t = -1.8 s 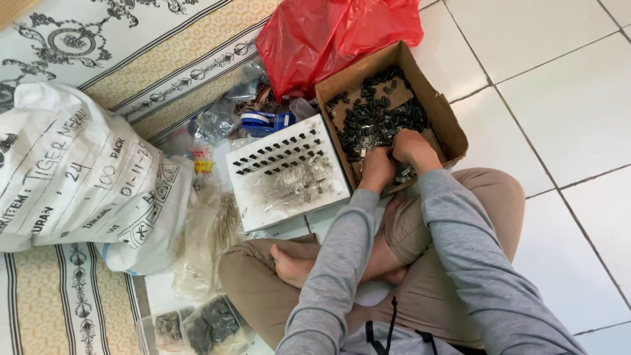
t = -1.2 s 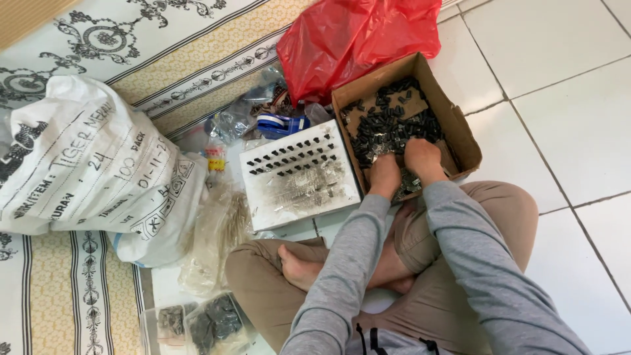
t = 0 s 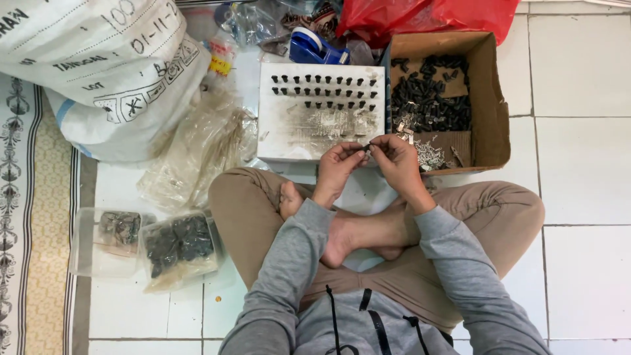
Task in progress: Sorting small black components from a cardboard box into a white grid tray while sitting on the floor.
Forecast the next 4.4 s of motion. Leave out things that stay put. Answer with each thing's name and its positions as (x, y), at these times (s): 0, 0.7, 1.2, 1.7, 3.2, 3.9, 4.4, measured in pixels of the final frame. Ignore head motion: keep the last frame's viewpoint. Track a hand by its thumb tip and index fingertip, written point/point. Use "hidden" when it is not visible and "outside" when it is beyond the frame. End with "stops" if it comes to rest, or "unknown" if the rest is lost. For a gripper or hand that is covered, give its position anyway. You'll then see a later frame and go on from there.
small black component: (368, 148) (365, 155) (368, 147) (360, 144) (297, 103) stops
left hand: (363, 152)/(360, 145) (361, 154)/(361, 149) (362, 149)/(362, 142) (356, 146)/(356, 140) (290, 129)/(281, 105) (356, 175)/(356, 176) (351, 195)/(344, 202)
right hand: (371, 147)/(371, 141) (371, 156)/(365, 152) (373, 149)/(369, 143) (361, 148)/(361, 140) (297, 104)/(292, 100) (338, 207)/(345, 203) (351, 208)/(354, 205)

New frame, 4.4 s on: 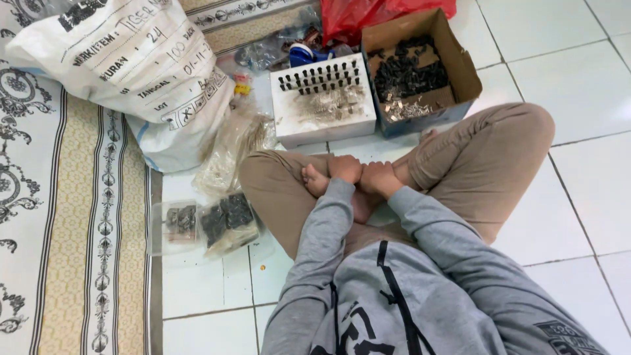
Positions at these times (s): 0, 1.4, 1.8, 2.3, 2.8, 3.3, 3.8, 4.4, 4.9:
small black component: hidden hidden hidden hidden hidden (434, 84) (368, 96) (359, 98) (360, 97)
left hand: (358, 159)/(355, 170) (424, 84)/(428, 70) (426, 91)/(426, 80) (429, 84)/(427, 86) (421, 99)/(420, 106) (424, 82)/(426, 84) (345, 101)/(347, 97) (355, 100)/(356, 96) (355, 98)/(356, 94)
right hand: (360, 169)/(365, 172) (440, 94)/(438, 92) (439, 82)/(441, 82) (433, 83)/(433, 81) (425, 100)/(427, 97) (435, 78)/(436, 76) (368, 95)/(368, 89) stops

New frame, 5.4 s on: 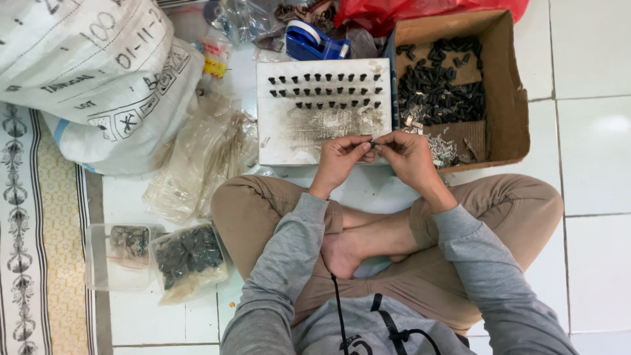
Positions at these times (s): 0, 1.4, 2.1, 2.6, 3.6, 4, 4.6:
small black component: (373, 144) (289, 102) stops
left hand: (369, 144)/(371, 136) (284, 134)/(276, 109) (288, 119)/(288, 137) (430, 147)/(429, 139) (439, 105)/(442, 105) (440, 105)/(438, 104) (453, 102)/(452, 98)
right hand: (377, 146)/(375, 140) (288, 106)/(284, 101) (372, 102)/(372, 84) (471, 132)/(466, 120) (460, 104)/(456, 100) (461, 103)/(457, 102) (462, 97)/(460, 95)

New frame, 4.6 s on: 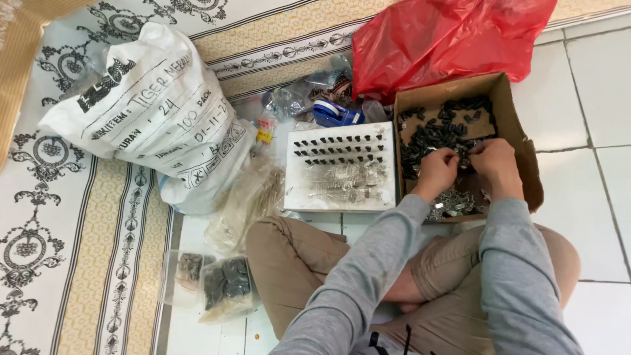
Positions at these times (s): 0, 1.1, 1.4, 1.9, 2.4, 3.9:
small black component: hidden (378, 186) (378, 189) (379, 186) (355, 178) (298, 160)
left hand: (457, 159)/(458, 156) (374, 191)/(375, 183) (374, 190)/(373, 182) (374, 187)/(374, 178) (342, 183)/(339, 172) (275, 167)/(282, 176)
right hand: (474, 154)/(474, 152) (381, 188)/(380, 182) (381, 193)/(380, 188) (384, 187)/(385, 180) (359, 181)/(360, 176) (365, 137)/(364, 130)

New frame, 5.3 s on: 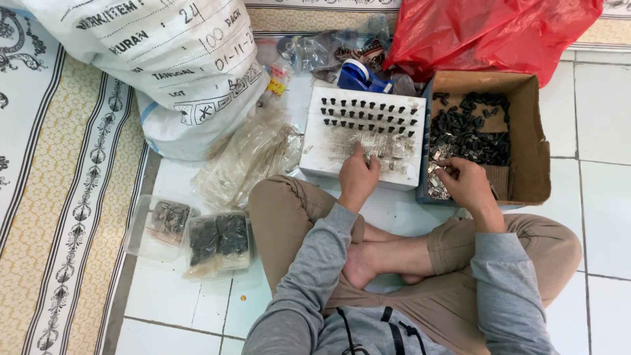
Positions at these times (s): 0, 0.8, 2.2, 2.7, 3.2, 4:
small clear plastic bag: hidden hidden (334, 187) (314, 200) (310, 203) (388, 167)
small clear plastic bag: hidden hidden (328, 185) (308, 198) (305, 201) hidden
left hand: (377, 160)/(361, 145) (256, 154)/(243, 142) (330, 197)/(325, 170) (333, 229)/(337, 202) (325, 233)/(327, 192) (208, 146)/(216, 135)
right hand: (440, 175)/(439, 167) (434, 170)/(434, 166) (362, 191)/(355, 176) (350, 194)/(346, 188) (337, 201)/(335, 196) (418, 167)/(418, 165)

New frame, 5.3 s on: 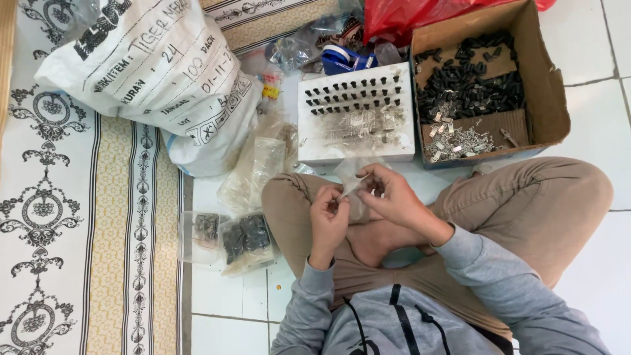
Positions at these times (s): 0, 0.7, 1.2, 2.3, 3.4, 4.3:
small clear plastic bag: (355, 183) (356, 192) (358, 176) (369, 156) (356, 156) (345, 132)
left hand: (346, 197)/(343, 206) (343, 191)/(343, 187) (351, 182)/(348, 176) (360, 161)/(362, 154) (355, 152)/(358, 146) (337, 129)/(340, 123)
right hand: (360, 195)/(357, 176) (368, 183)/(366, 173) (366, 192)/(367, 164) (398, 118)/(403, 89) (368, 157)/(363, 151) (386, 94)/(384, 88)

